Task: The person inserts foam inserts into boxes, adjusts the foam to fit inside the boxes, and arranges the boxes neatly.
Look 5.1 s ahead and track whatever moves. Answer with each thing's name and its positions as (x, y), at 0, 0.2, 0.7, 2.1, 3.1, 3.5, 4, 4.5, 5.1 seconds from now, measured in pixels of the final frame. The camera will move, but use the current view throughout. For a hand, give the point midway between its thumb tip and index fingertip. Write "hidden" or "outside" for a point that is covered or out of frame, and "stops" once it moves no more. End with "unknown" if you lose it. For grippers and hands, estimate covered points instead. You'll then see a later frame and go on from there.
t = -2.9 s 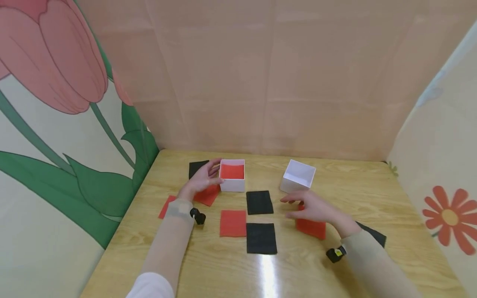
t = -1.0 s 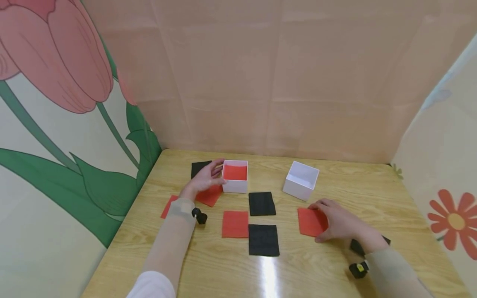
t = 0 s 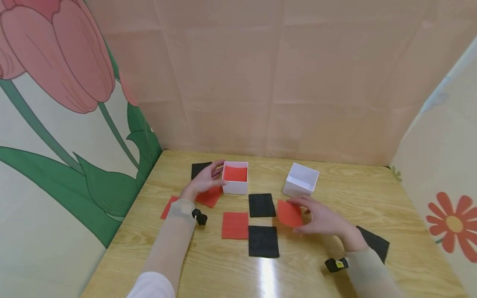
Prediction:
red foam square: (290, 214) (278, 211) (253, 203) (235, 171) stops
right hand: (299, 216) (287, 213) (263, 205) (243, 171) (243, 172) (249, 172) (249, 173) (250, 174) (239, 173)

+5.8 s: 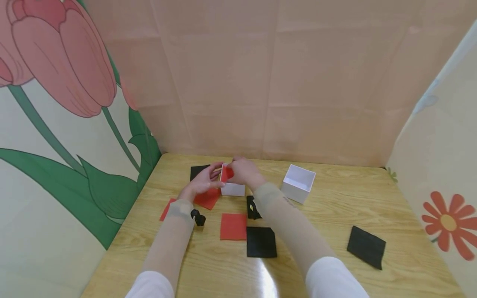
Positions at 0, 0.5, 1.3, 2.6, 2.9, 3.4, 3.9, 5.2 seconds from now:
right hand: (236, 175) (247, 176) (250, 178) (239, 192) (239, 210) (240, 224) (239, 228) (238, 228)

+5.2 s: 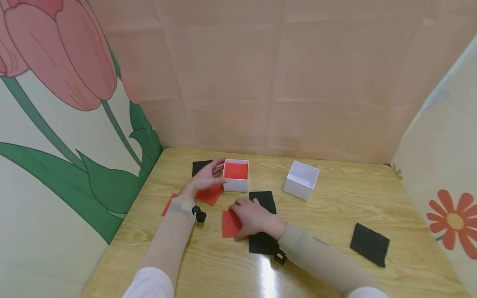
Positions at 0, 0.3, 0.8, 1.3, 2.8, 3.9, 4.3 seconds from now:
red foam square: (233, 224) (233, 224) (232, 222) (232, 217) (242, 193) (243, 164) (238, 163)
right hand: (240, 225) (240, 226) (239, 223) (239, 219) (250, 194) (251, 164) (246, 163)

